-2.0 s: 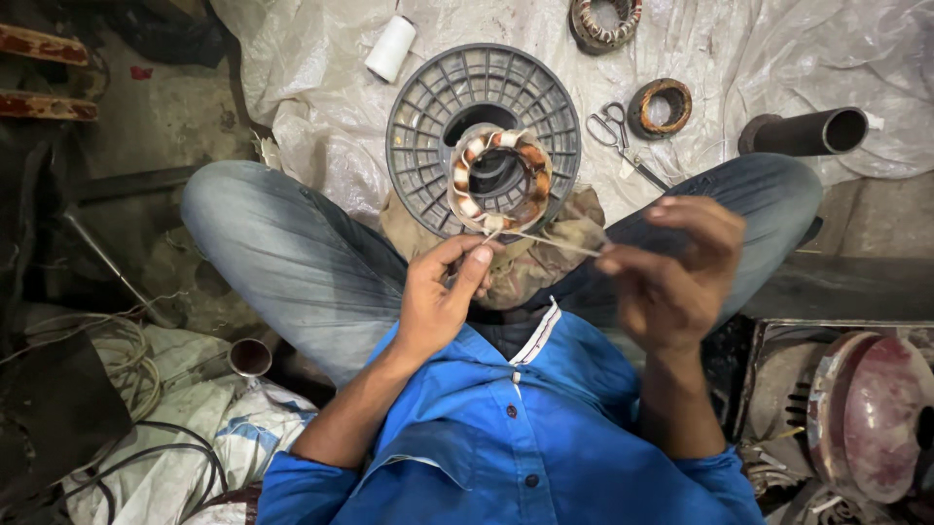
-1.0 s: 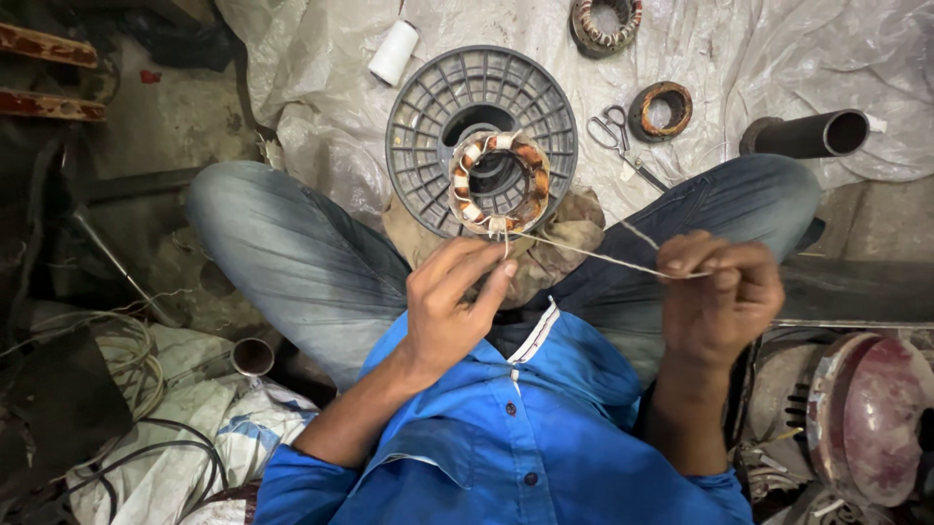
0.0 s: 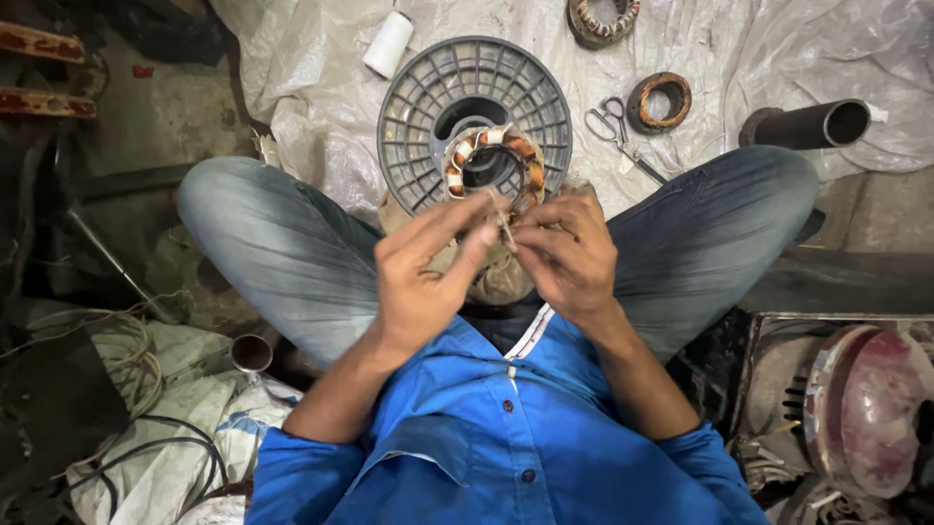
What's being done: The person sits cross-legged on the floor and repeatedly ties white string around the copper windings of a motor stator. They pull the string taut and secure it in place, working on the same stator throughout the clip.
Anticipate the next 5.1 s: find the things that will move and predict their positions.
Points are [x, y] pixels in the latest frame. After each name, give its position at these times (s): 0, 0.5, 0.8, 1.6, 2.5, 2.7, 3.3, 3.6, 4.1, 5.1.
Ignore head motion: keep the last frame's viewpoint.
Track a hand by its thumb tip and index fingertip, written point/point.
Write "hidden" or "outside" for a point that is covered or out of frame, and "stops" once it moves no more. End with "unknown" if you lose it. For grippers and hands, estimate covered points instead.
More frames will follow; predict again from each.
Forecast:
white string: [504, 222] [515, 211] [493, 205] [491, 178] [509, 228] [554, 232] [559, 263] [554, 243] [498, 254] [486, 245]
left hand: [484, 228]/[481, 201] [496, 243]/[491, 209] [498, 236]/[490, 208] [497, 236]/[501, 216] [498, 235]/[495, 206] [497, 238]/[496, 210] [495, 238]/[495, 209] [491, 237]/[491, 210] [481, 235]/[482, 206] [476, 235]/[485, 208]
right hand: [512, 245]/[519, 236] [511, 243]/[524, 237] [511, 203]/[520, 196] [504, 169]/[510, 156] [535, 242]/[542, 228] [589, 234]/[605, 240] [674, 306]/[668, 299] [568, 275]/[589, 245] [508, 278]/[509, 269] [494, 303]/[489, 311]

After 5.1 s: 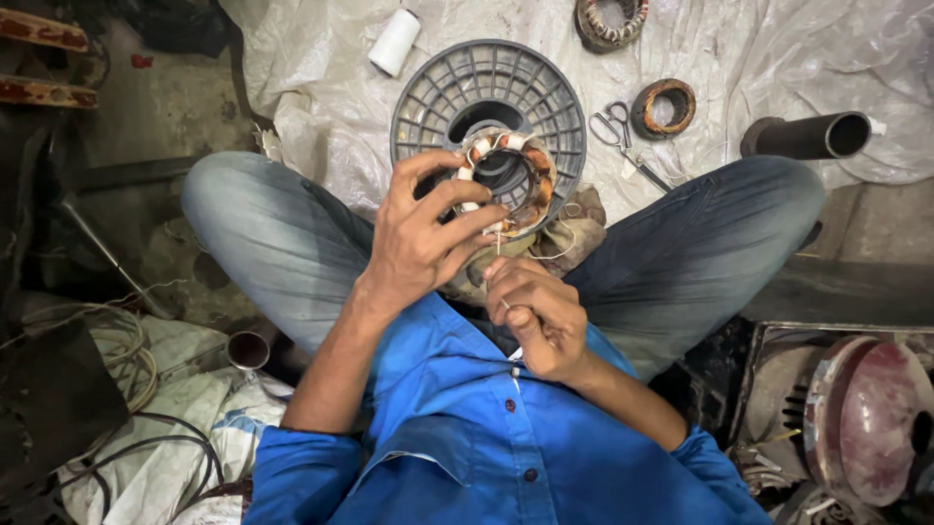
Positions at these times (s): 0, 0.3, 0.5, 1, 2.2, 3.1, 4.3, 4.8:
white string: [501, 249] [497, 280] [522, 307] [564, 278] [451, 263] [383, 223] [380, 241] [421, 259]
left hand: [488, 238]/[499, 211] [492, 241]/[500, 214] [505, 288]/[517, 273] [506, 315]/[504, 293] [312, 268]/[330, 269] [170, 216]/[136, 190] [203, 224]/[220, 210] [496, 347]/[518, 295]
right hand: [509, 309]/[501, 316] [489, 350]/[492, 336] [519, 341]/[518, 332] [627, 264]/[638, 263] [588, 274]/[593, 270] [598, 260]/[610, 252] [590, 257]/[600, 247] [518, 333]/[522, 313]

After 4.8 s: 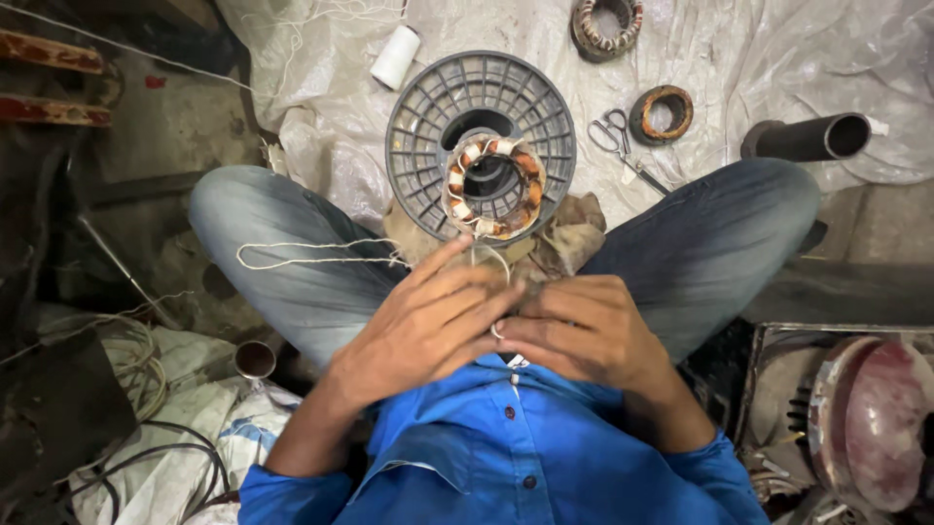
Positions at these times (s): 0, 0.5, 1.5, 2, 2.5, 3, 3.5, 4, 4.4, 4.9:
white string: [416, 262] [395, 238] [405, 255] [411, 252] [400, 245] [385, 243] [368, 237] [356, 243] stops
left hand: [490, 348]/[510, 295] [225, 260]/[209, 255] [527, 345]/[524, 330] [531, 350]/[525, 343] [485, 301]/[467, 271] [491, 265]/[484, 256] [485, 246]/[465, 227] [492, 249]/[472, 208] [500, 246]/[487, 205] [498, 245]/[484, 204]
right hand: [512, 333]/[514, 314] [587, 273]/[595, 258] [536, 304]/[510, 284] [574, 251]/[559, 244] [574, 251]/[573, 233] [554, 267]/[561, 255] [578, 206]/[586, 197] [582, 198]/[589, 192] [576, 197]/[582, 190] [544, 175]/[546, 167]

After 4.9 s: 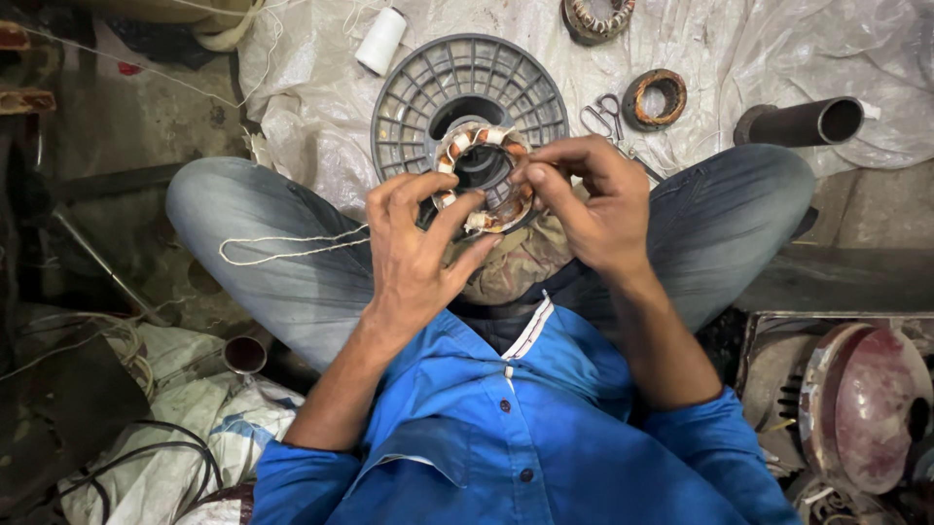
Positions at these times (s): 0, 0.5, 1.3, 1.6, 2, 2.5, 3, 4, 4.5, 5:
white string: [347, 241] [352, 244] [354, 243] [383, 237] [484, 296] [470, 292] [477, 241] [504, 225] [510, 225] [521, 225]
left hand: [491, 241]/[475, 199] [475, 242]/[458, 233] [476, 258]/[485, 240] [498, 289]/[499, 276] [503, 328]/[511, 307] [509, 337]/[523, 329] [478, 264]/[491, 255] [476, 258]/[478, 244] [482, 249]/[485, 233] [482, 254]/[487, 238]
right hand: [536, 168]/[539, 160] [547, 179]/[557, 172] [508, 176]/[515, 164] [529, 233]/[533, 209] [489, 386]/[474, 372] [545, 309]/[535, 297] [788, 170]/[871, 151] [875, 154]/[895, 160] [673, 208]/[689, 208] [538, 248]/[558, 216]

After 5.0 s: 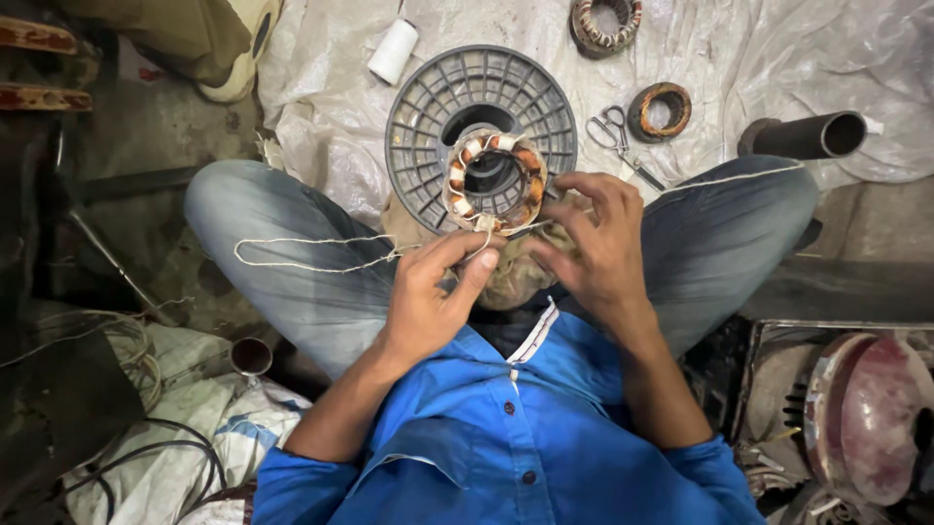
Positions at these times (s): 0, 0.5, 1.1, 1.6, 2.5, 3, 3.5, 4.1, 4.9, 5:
white string: [525, 229] [562, 215] [597, 224] [548, 220] [562, 224] [485, 308] [500, 165] [500, 148] stops
left hand: [488, 255]/[493, 240] [481, 250]/[484, 235] [472, 260]/[474, 245] [481, 309]/[480, 286] [417, 522]/[450, 497] [485, 463]/[528, 453] [480, 44]/[448, 18] [485, 238]/[484, 212] stops
right hand: [542, 252]/[562, 221] [803, 179]/[884, 162] [653, 220]/[671, 226] [749, 180]/[777, 168] [806, 185]/[819, 188] [496, 270]/[493, 256] [505, 251]/[512, 245] [500, 222]/[511, 217] [514, 240]/[526, 236] [508, 224]/[522, 222]

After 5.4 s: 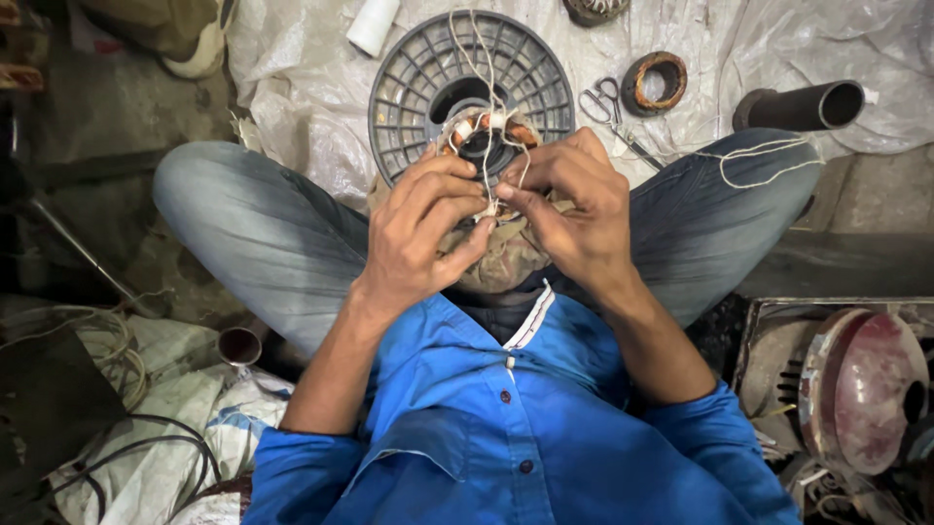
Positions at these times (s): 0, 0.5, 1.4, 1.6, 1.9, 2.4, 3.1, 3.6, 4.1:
white string: [496, 124] [491, 122] [657, 191] [684, 180] [680, 174] [610, 236] [586, 237] [575, 246] [575, 286]
left hand: [488, 222]/[480, 206] [492, 234]/[490, 201] [479, 233]/[491, 198] [481, 232]/[494, 197] [481, 229]/[493, 196] [458, 219]/[474, 191] [453, 220]/[469, 191] [473, 223]/[472, 200] [477, 237]/[470, 202]
right hand: [500, 194]/[514, 189] [492, 166]/[507, 154] [903, 193]/[895, 202] [780, 169]/[847, 157] [521, 233]/[539, 220] [517, 357]/[518, 338] [494, 381]/[497, 372] [589, 368]/[578, 344] [639, 340]/[621, 327]

